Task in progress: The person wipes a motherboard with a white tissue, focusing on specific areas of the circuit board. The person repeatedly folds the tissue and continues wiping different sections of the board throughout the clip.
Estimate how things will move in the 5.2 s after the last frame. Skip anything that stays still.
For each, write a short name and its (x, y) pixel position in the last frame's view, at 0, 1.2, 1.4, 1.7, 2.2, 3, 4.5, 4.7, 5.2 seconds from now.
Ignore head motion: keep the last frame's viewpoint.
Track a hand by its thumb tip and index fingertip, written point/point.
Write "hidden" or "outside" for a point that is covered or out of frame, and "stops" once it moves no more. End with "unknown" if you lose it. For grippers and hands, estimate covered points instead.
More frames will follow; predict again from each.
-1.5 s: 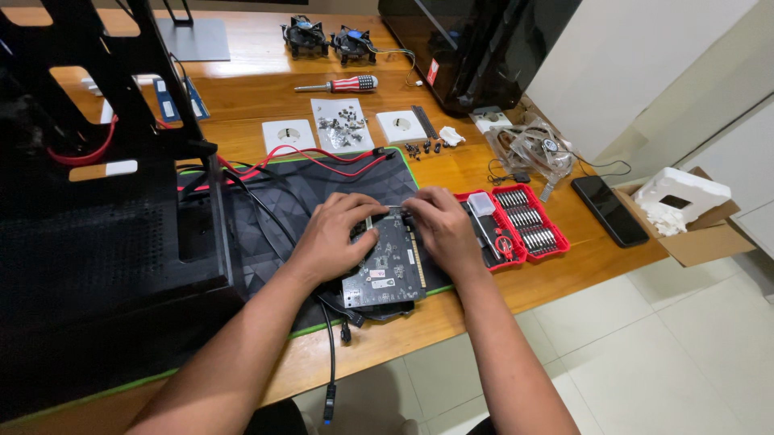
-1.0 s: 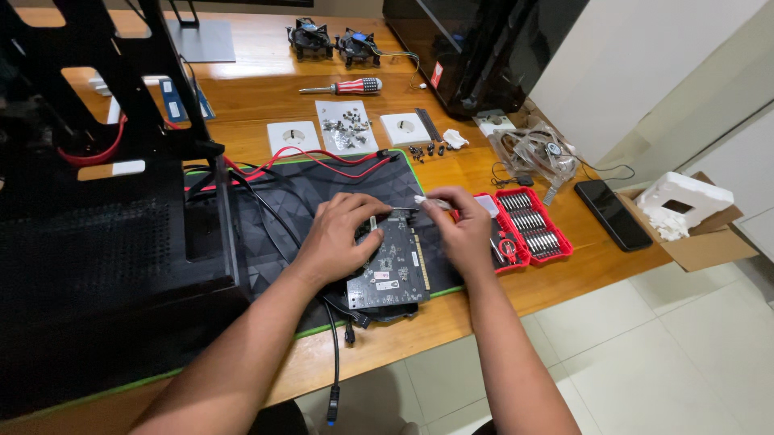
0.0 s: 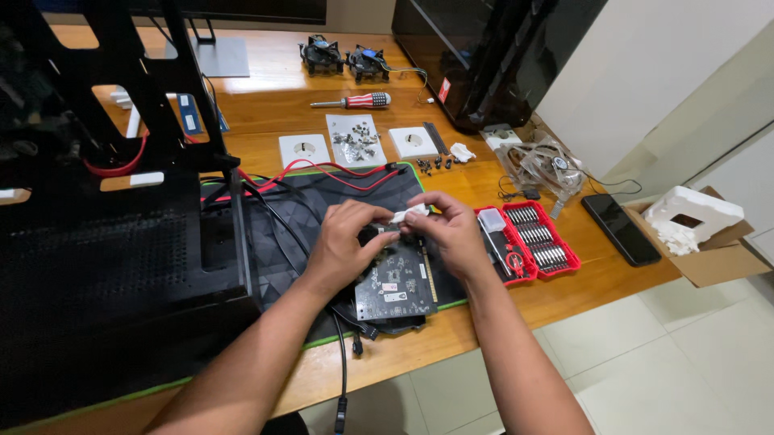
white tissue: (411, 214) (409, 224) (408, 224) (396, 220) (402, 230) (436, 202) (423, 216) stops
left hand: (397, 236)/(393, 217) (393, 216)/(388, 231) (395, 218)/(387, 238) (376, 209)/(370, 236) (392, 228)/(377, 246) (373, 218)/(378, 215) (372, 230)/(380, 222) stops
right hand: (405, 218)/(409, 200) (400, 230)/(401, 215) (401, 228)/(399, 218) (386, 222)/(386, 213) (389, 229)/(388, 220) (425, 209)/(426, 195) (416, 218)/(413, 209) (425, 214)/(422, 206) (423, 220)/(419, 210)

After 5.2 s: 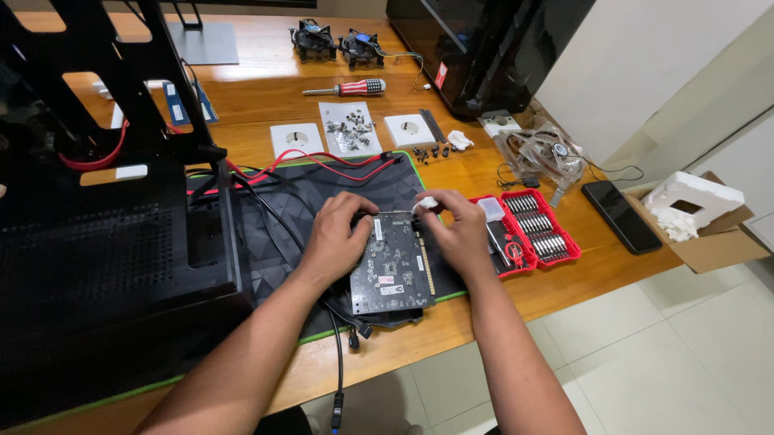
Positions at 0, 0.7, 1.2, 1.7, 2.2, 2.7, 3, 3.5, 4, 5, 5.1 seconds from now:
white tissue: (424, 204) (424, 209) (427, 203) (425, 209) (422, 206) (421, 201) (422, 199) (420, 205) (414, 214) (412, 219) (411, 221)
left hand: (369, 219)/(376, 212) (368, 219)/(376, 213) (369, 219)/(376, 212) (368, 220)/(376, 213) (378, 226)/(386, 212) (382, 234)/(389, 217) (382, 234)/(389, 217) (383, 233)/(383, 211) (346, 202)/(357, 207) stops
right hand: (420, 209)/(416, 199) (416, 215)/(413, 205) (421, 207)/(419, 198) (416, 212)/(414, 201) (416, 212)/(412, 199) (410, 210)/(413, 200) (411, 207)/(418, 200) (408, 216)/(414, 206) (402, 226)/(407, 215) (399, 229)/(401, 223) (400, 232)/(403, 225)

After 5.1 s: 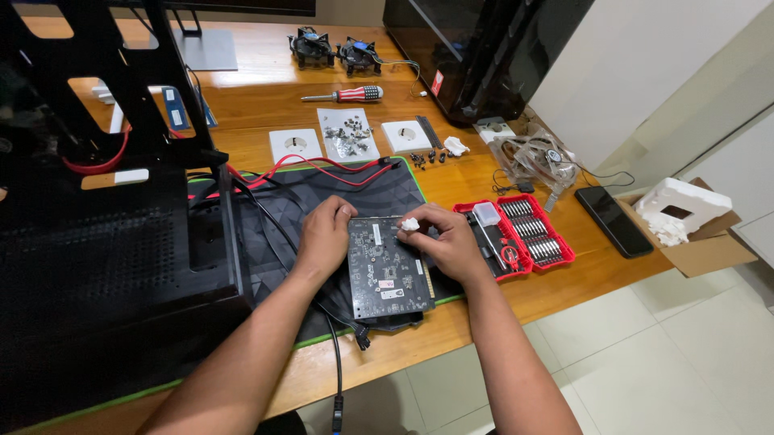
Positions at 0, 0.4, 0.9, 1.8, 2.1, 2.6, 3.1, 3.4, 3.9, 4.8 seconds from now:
white tissue: (409, 225) (411, 227) (408, 231) (402, 234) (411, 221) (406, 224) (403, 221) (396, 206) (394, 217) (394, 228)
left hand: (346, 205)/(354, 212) (346, 206)/(355, 213) (346, 205)/(354, 213) (347, 203)/(354, 203) (399, 237)/(396, 220) (393, 225)/(390, 220) (390, 221)/(385, 221) (379, 215)/(376, 212) (361, 215)/(366, 206) (365, 219)/(372, 213)
right hand: (398, 235)/(401, 228) (397, 236)/(399, 231) (394, 241)/(399, 234) (390, 241)/(394, 230) (401, 225)/(406, 210) (398, 232)/(400, 216) (391, 232)/(393, 216) (383, 218)/(387, 196) (385, 230)/(393, 206) (390, 239)/(394, 225)

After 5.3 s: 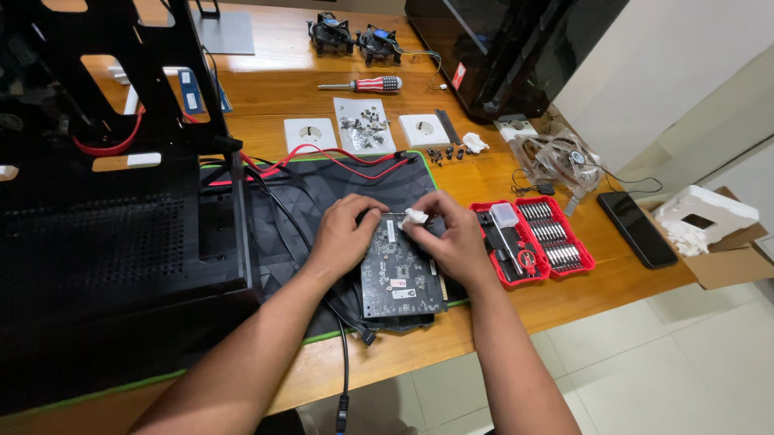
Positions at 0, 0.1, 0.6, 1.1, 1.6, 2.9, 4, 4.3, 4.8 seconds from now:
white tissue: (415, 217) (408, 220) (399, 224) (419, 203) (410, 212) (436, 200) (411, 213) (406, 215) (419, 218)
right hand: (405, 226)/(411, 214) (401, 228)/(406, 215) (393, 233)/(396, 220) (409, 214)/(417, 200) (405, 221)/(407, 209) (429, 210)/(435, 199) (404, 224)/(411, 214) (401, 224)/(407, 215) (413, 223)/(416, 215)

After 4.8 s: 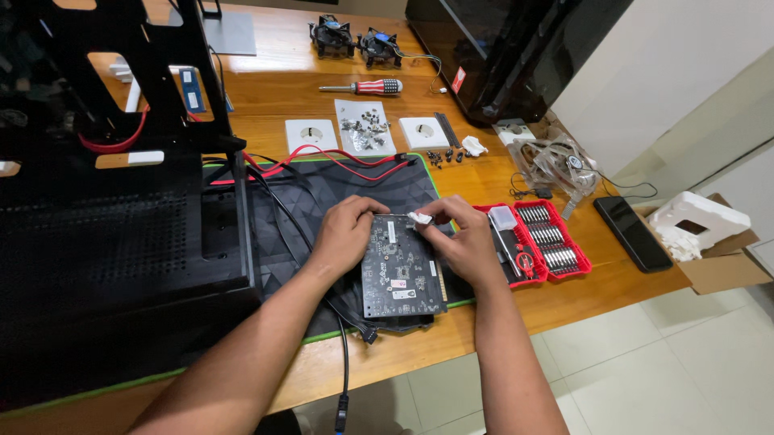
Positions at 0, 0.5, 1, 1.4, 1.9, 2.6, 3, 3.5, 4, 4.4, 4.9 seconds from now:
white tissue: (420, 219) (416, 226) (448, 222) (429, 231) (422, 238) (429, 242) (422, 244) (415, 241) (404, 244) (406, 236) (409, 239)
left hand: (369, 212)/(387, 210) (368, 212)/(387, 210) (368, 213)/(388, 210) (369, 214)/(388, 211) (370, 214)/(388, 212) (375, 214)/(391, 211) (390, 226)/(399, 211) (391, 225)/(399, 211) (391, 225)/(399, 212) (388, 220)/(400, 211) (383, 218)/(398, 212)
right hand: (414, 224)/(417, 216) (413, 232)/(415, 224) (440, 231)/(445, 215) (425, 240)/(429, 228) (424, 244)/(424, 237) (430, 249)/(430, 241) (423, 251)/(426, 244) (416, 249)/(420, 242) (409, 253)/(410, 247) (413, 245)/(412, 239) (411, 246)/(415, 240)

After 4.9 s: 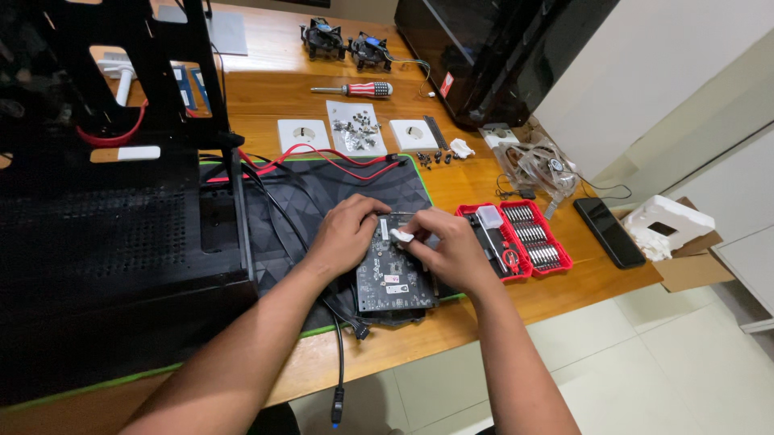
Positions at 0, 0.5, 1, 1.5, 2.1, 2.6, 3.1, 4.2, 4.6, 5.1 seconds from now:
white tissue: (402, 236) (413, 238) (426, 232) (414, 235) (413, 236) (414, 224) (431, 221) (426, 222) (435, 217) (426, 230)
right hand: (403, 242)/(407, 237) (414, 246)/(418, 241) (426, 242)/(428, 236) (414, 242)/(419, 235) (414, 245)/(417, 238) (415, 235)/(419, 227) (426, 231)/(431, 223) (424, 231)/(428, 225) (437, 223)/(435, 218) (435, 241)/(426, 237)

